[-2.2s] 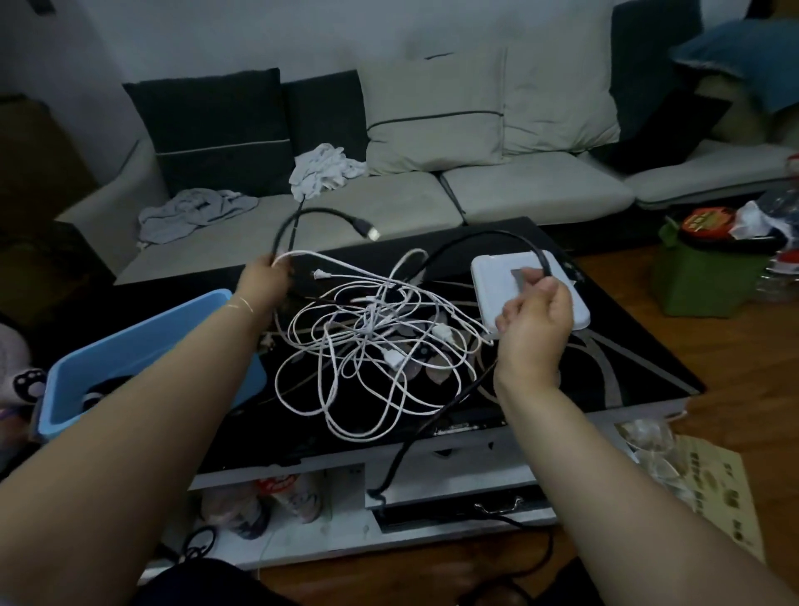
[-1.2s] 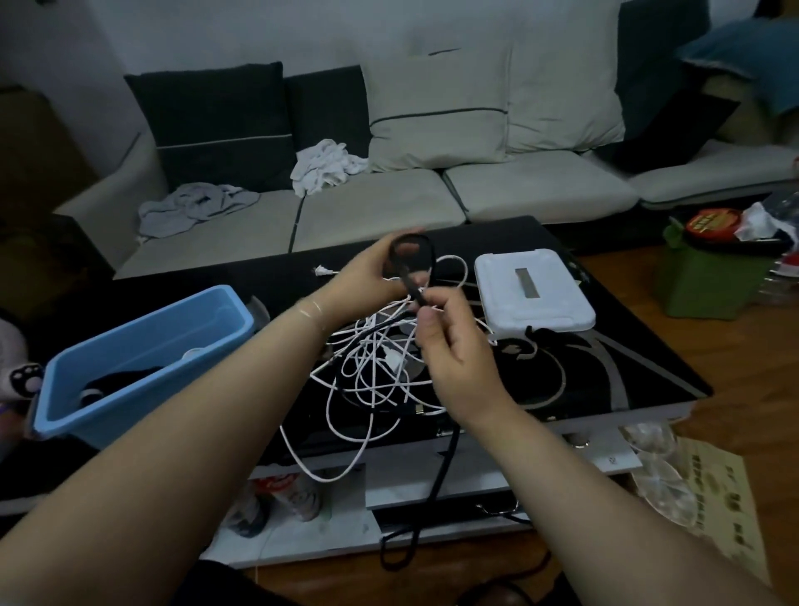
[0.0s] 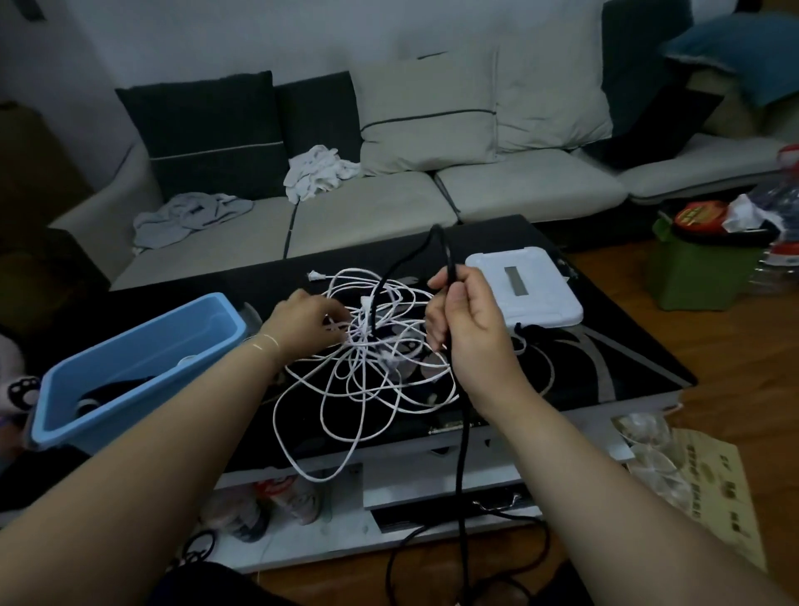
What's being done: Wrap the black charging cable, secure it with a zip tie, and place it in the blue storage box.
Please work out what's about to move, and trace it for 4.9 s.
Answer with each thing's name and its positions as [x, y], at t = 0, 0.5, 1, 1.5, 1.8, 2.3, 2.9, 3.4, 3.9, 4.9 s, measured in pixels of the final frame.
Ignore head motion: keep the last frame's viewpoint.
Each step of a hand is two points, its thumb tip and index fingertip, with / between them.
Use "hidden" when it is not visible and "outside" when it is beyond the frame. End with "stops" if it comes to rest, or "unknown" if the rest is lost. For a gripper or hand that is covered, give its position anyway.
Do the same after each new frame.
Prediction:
black charging cable: [451, 269] [415, 275] [371, 302] [455, 243] [393, 285] [383, 326] [331, 396] [339, 375] [344, 396] [325, 423]
left hand: [348, 331]/[349, 320] [373, 270]/[356, 294] [348, 260]/[368, 266] [299, 230]/[321, 263] [327, 287]/[335, 340] [329, 360]/[351, 384] [304, 347]/[330, 333] [347, 372]/[358, 379] [348, 389]/[350, 401] [325, 366]/[348, 425]
right hand: [448, 283]/[428, 287] [418, 293]/[400, 304] [396, 323]/[377, 312] [432, 300]/[464, 261] [404, 300]/[429, 243] [427, 325]/[431, 336] [353, 425]/[336, 397] [338, 449]/[331, 435] [347, 435]/[364, 432] [345, 380]/[351, 408]

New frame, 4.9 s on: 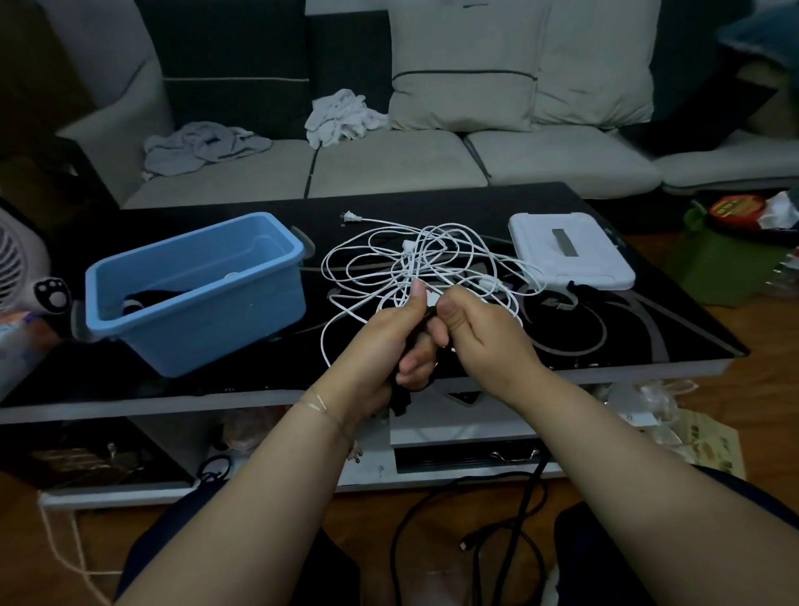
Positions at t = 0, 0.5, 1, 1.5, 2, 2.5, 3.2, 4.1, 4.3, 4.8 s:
black charging cable: [415, 337] [407, 314] [392, 332] [403, 301] [438, 352] [430, 337] [415, 343] [368, 320] [373, 293] [410, 307]
left hand: [423, 278]/[443, 340] [383, 259]/[413, 294] [366, 253]/[408, 255] [414, 283]/[424, 283] [447, 324]/[434, 365] [433, 305]/[443, 351] [412, 266]/[423, 337] [354, 247]/[381, 257] [398, 269]/[404, 269] [430, 308]/[422, 298]
right hand: [440, 296]/[436, 328] [445, 289]/[447, 325] [415, 366]/[406, 317] [417, 359]/[406, 340] [418, 369]/[443, 329] [442, 322]/[461, 323] [439, 283]/[426, 318] [398, 367]/[391, 317] [418, 364]/[389, 322] [403, 373]/[423, 329]

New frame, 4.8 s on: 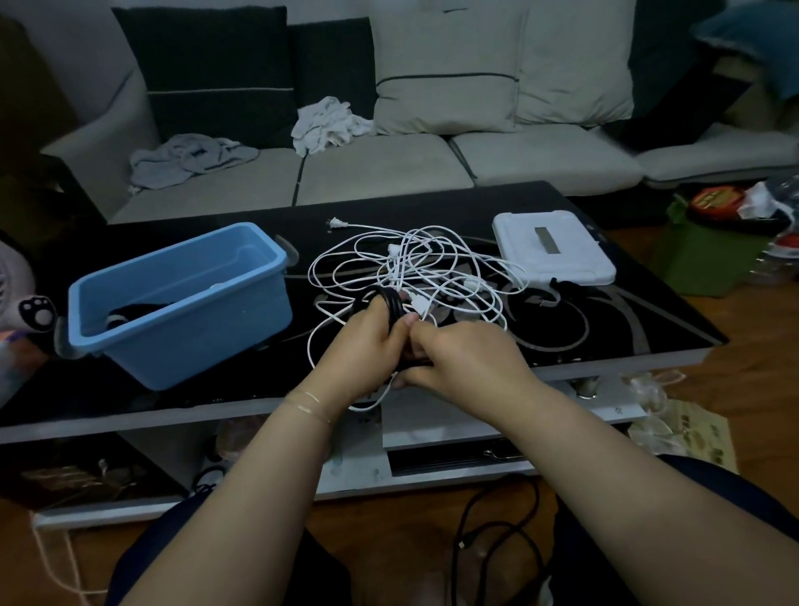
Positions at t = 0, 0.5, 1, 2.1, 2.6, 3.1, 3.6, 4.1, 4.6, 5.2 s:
black charging cable: [391, 310] [417, 352] [415, 348] [354, 325] [369, 302] [405, 341] [413, 357] [402, 336] [366, 320] [342, 318]
left hand: [410, 311]/[404, 300] [437, 320]/[429, 370] [425, 294]/[443, 342] [348, 272]/[388, 293] [392, 301]/[384, 316] [423, 302]/[411, 360] [422, 303]/[431, 368] [374, 277]/[408, 312] [342, 270]/[367, 266] [334, 266]/[376, 286]
right hand: [385, 376]/[404, 331] [426, 363]/[436, 344] [431, 303]/[437, 312] [386, 357]/[391, 341] [374, 370]/[396, 348] [396, 353]/[414, 320] [420, 303]/[436, 316] [431, 280]/[438, 305] [405, 328]/[401, 308] [392, 350]/[380, 336]

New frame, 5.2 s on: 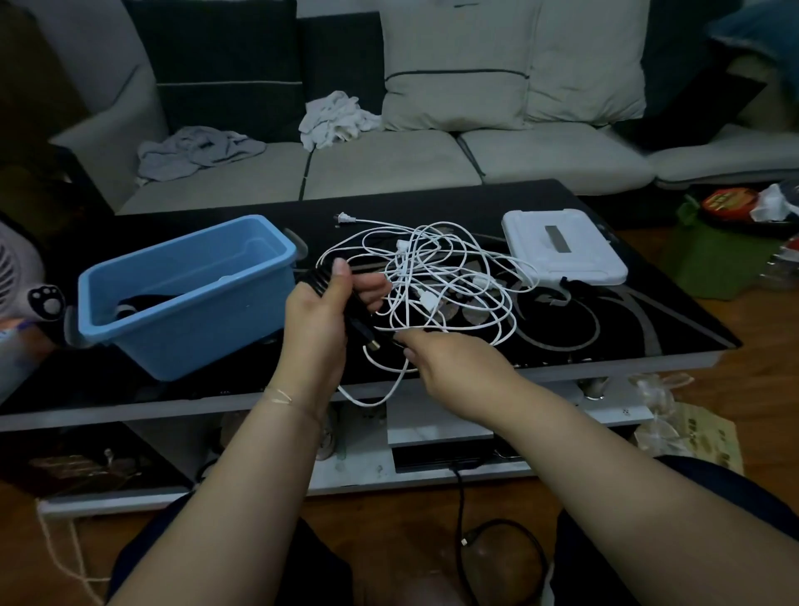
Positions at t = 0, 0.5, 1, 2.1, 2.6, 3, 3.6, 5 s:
black charging cable: [353, 312] [382, 299] [420, 307] [415, 338] [389, 313] [369, 311] [366, 308] [418, 349]
left hand: [347, 259]/[388, 280] [415, 302]/[400, 305] [447, 330]/[419, 313] [411, 276]/[444, 330] [358, 257]/[378, 287] [313, 249]/[357, 268] [342, 251]/[384, 274] [443, 310]/[433, 365]
right hand: [402, 346]/[390, 331] [399, 366]/[400, 362] [434, 384]/[458, 392] [449, 268]/[447, 292] [426, 300]/[412, 317] [380, 360]/[369, 322] [411, 374]/[376, 326] [429, 322]/[434, 317]

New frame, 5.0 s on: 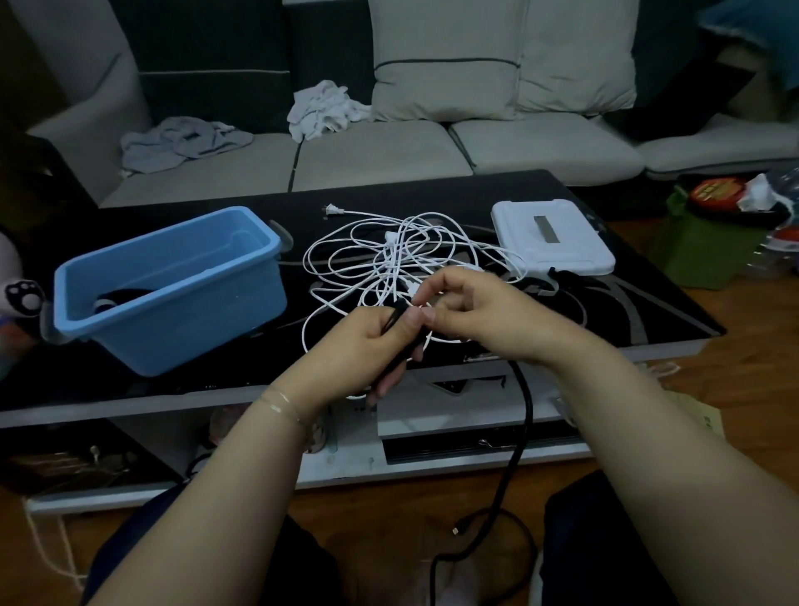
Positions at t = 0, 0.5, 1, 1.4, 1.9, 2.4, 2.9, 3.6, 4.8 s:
black charging cable: [402, 340] [406, 329] [396, 317] [371, 301] [334, 295] [328, 293] [363, 275] [421, 351] [374, 301]
left hand: [427, 301]/[418, 357] [404, 283]/[404, 343] [371, 265]/[386, 325] [323, 240]/[349, 283] [286, 232]/[342, 246] [315, 238]/[335, 250] [393, 284]/[370, 291] [426, 290]/[448, 367] [328, 241]/[358, 276]
right hand: [414, 313]/[419, 308] [432, 280]/[438, 297] [420, 261]/[423, 291] [397, 298]/[393, 317] [365, 367]/[354, 323] [389, 343]/[378, 326] [386, 343]/[396, 326] [421, 327]/[449, 307] [384, 337]/[377, 314]

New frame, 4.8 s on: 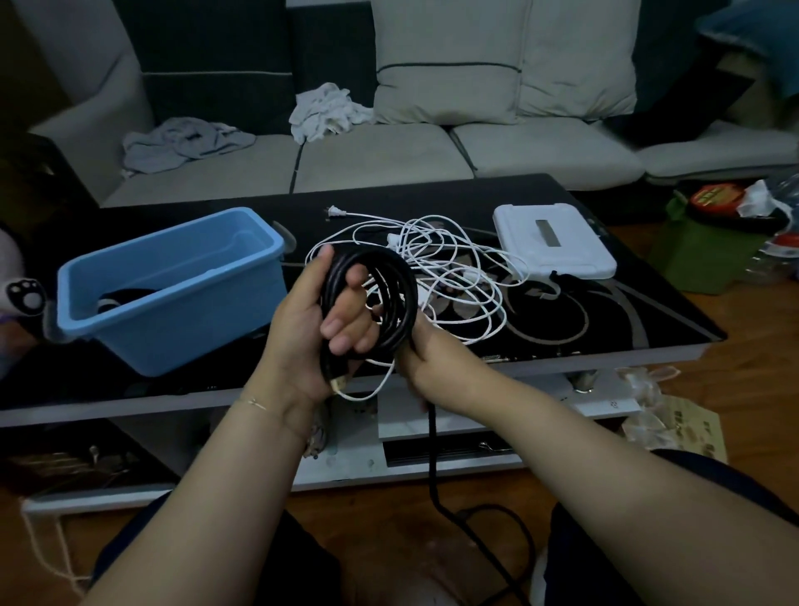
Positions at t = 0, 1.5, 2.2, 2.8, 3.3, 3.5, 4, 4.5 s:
black charging cable: [377, 304] [387, 288] [433, 361] [424, 350] [431, 338] [421, 329] [373, 297] [336, 292]
left hand: [333, 243]/[363, 278] [422, 305]/[398, 294] [444, 313]/[453, 372] [414, 291]/[460, 360] [414, 279]/[460, 357] [396, 269]/[439, 346] [332, 245]/[366, 269] [266, 236]/[340, 241]
right hand: [386, 340]/[380, 316] [415, 368]/[417, 377] [433, 325]/[438, 318] [428, 287]/[422, 323] [431, 270]/[439, 313] [440, 244]/[426, 330] [392, 301]/[381, 293] [371, 361]/[354, 343]

